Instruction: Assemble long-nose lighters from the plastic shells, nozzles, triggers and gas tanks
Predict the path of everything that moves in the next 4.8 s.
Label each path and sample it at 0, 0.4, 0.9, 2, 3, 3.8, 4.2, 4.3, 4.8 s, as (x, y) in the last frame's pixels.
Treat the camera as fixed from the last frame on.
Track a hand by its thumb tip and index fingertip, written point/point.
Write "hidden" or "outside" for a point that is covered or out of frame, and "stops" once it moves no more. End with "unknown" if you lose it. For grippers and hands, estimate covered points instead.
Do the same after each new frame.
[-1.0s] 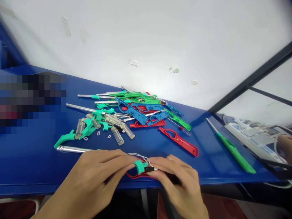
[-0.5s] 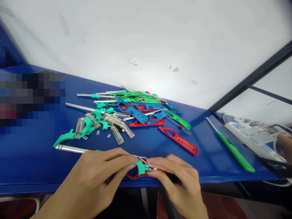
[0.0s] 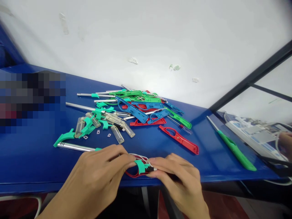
red lighter shell half: (148, 173) (148, 173) (148, 173) (147, 173) (146, 171) (145, 169) stops
metal nozzle with teal collar and wires: (94, 150) (94, 150) (94, 150) (95, 148) (98, 145) stops
teal plastic trigger: (141, 167) (141, 167) (141, 167) (140, 167) (138, 166) (138, 165) (137, 164) stops
left hand: (123, 157)/(136, 167) (126, 156)/(138, 164) (129, 155)/(135, 167) (121, 155)/(137, 160) (126, 154)/(133, 162) (128, 150)/(130, 158) (128, 149)/(129, 157) (128, 150)/(129, 157) (117, 149)/(126, 149)
right hand: (153, 170)/(148, 166) (153, 169)/(147, 166) (153, 170)/(145, 166) (149, 172)/(143, 165) (149, 172)/(141, 167) (149, 170)/(140, 167) (148, 171)/(139, 166) stops

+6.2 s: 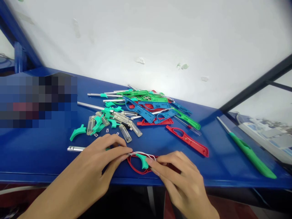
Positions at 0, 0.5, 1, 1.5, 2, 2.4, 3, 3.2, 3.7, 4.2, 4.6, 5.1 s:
left hand: (125, 150)/(135, 152) (127, 150)/(135, 149) (129, 150)/(136, 151) (128, 151)/(137, 150) (127, 150)/(136, 155) (131, 150)/(135, 149) (132, 150)/(133, 153) (131, 149)/(135, 147) (130, 151)/(135, 152) (130, 153)/(134, 157) (129, 153)/(132, 159) (128, 154)/(136, 157)

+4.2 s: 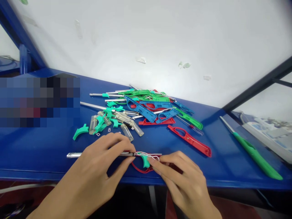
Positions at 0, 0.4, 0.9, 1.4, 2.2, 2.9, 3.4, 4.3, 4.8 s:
left hand: (132, 153)/(136, 157) (131, 153)/(134, 158) (130, 153)/(138, 157) (130, 157)/(139, 157) (131, 153)/(138, 156) (125, 152)/(138, 154) (125, 153)/(139, 155) (120, 153)/(140, 156) (127, 158)/(139, 157)

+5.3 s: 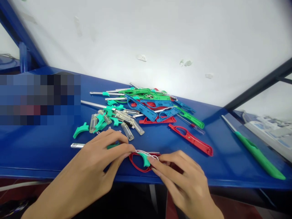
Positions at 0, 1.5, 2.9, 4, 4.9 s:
left hand: (124, 149)/(136, 152) (120, 148)/(135, 151) (128, 152)/(134, 157) (129, 154)/(148, 160) (127, 153)/(153, 162)
right hand: (160, 166)/(148, 160) (162, 165)/(148, 161) (160, 166)/(148, 160) (162, 167)/(155, 161) (162, 166)/(159, 172)

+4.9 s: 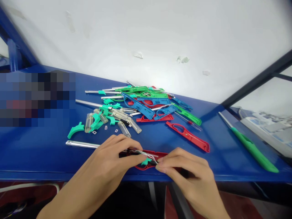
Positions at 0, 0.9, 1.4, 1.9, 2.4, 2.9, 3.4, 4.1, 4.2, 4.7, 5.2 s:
metal nozzle with teal collar and wires: (100, 147) (102, 146) (103, 147) (102, 147) (100, 149) (99, 150) (99, 151) (98, 154) (97, 155) (96, 158) (96, 158)
left hand: (125, 153)/(151, 161) (129, 153)/(150, 163) (131, 153)/(150, 162) (132, 154)/(151, 161) (131, 155)/(150, 162) (133, 154)/(148, 162) (128, 155)/(155, 163) (131, 156)/(149, 162) (125, 159)/(149, 160) (127, 156)/(147, 158) (130, 152)/(149, 157)
right hand: (160, 165)/(156, 171) (159, 162)/(158, 172) (161, 162)/(160, 173) (157, 165)/(156, 165) (159, 162)/(158, 168) (159, 161)/(156, 163) (157, 161)/(158, 166) (157, 160)/(160, 162) (157, 159)/(160, 162) (157, 157)/(161, 160) (161, 152)/(163, 159)

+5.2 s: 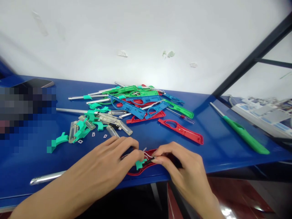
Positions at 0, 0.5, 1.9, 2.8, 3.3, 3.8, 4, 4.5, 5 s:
red lighter shell half: (149, 158) (149, 158) (147, 161) (143, 164) (141, 167) stops
metal nozzle with teal collar and wires: (81, 170) (81, 170) (82, 170) (81, 171) (81, 170) (81, 170) (82, 170) (84, 173) (81, 177)
left hand: (121, 156)/(142, 159) (123, 158)/(141, 160) (97, 167)/(120, 162) (104, 166)/(113, 163) (101, 166)/(113, 163) (100, 169)/(112, 162) (98, 169)/(113, 161) (93, 176)/(114, 166) (95, 182)/(118, 168)
right hand: (153, 153)/(155, 159) (150, 155)/(155, 160) (146, 172)/(144, 161) (144, 172)/(140, 162) (124, 169)/(119, 157) (125, 159)/(119, 162) (127, 157)/(121, 163) (126, 157)/(122, 168) (127, 156)/(122, 169)

